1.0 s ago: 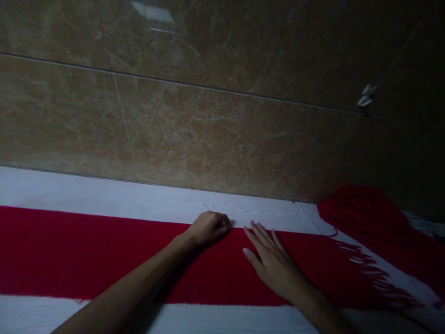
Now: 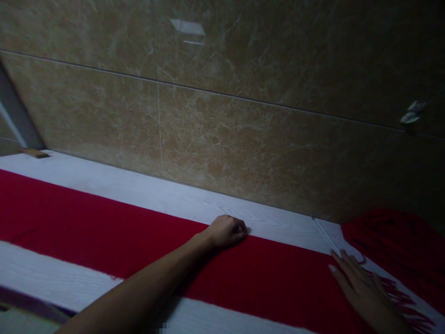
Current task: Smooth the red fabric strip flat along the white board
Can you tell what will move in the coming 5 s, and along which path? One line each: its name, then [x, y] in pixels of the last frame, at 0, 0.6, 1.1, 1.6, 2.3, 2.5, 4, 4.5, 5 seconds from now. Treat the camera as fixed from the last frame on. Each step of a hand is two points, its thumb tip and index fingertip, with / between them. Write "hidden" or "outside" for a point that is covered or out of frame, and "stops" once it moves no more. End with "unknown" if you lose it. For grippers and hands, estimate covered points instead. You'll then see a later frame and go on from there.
right hand: [332, 273]/[322, 260] [313, 271]/[306, 254] [354, 286]/[335, 275] [269, 266]/[265, 244] [344, 285]/[325, 273] [341, 285]/[325, 268] [358, 302]/[338, 288] unknown

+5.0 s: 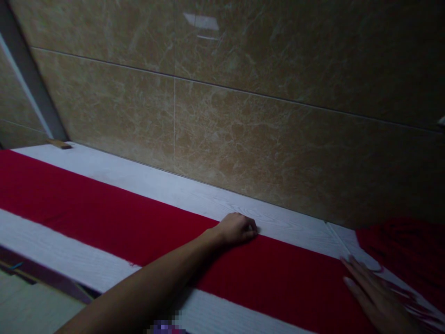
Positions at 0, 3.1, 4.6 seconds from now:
right hand: [334, 282]/[327, 258] [305, 283]/[295, 255] unknown

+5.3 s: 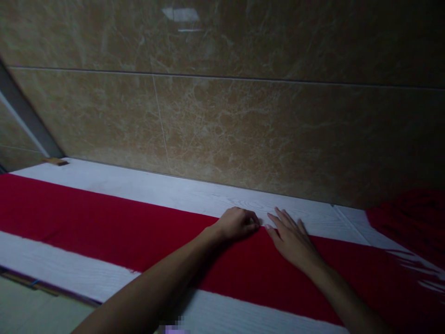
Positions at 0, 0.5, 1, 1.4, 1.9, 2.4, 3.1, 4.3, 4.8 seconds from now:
right hand: [274, 227]/[271, 216] [280, 229]/[274, 218] [314, 238]/[308, 225] [340, 249]/[333, 234] [384, 265]/[373, 249] [359, 258]/[350, 245] [263, 246]/[264, 228] [372, 275]/[357, 254] unknown

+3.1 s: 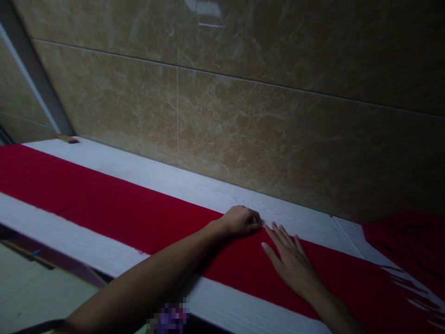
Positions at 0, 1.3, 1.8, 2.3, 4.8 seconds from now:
right hand: [262, 245]/[264, 228] [360, 283]/[349, 263] unknown

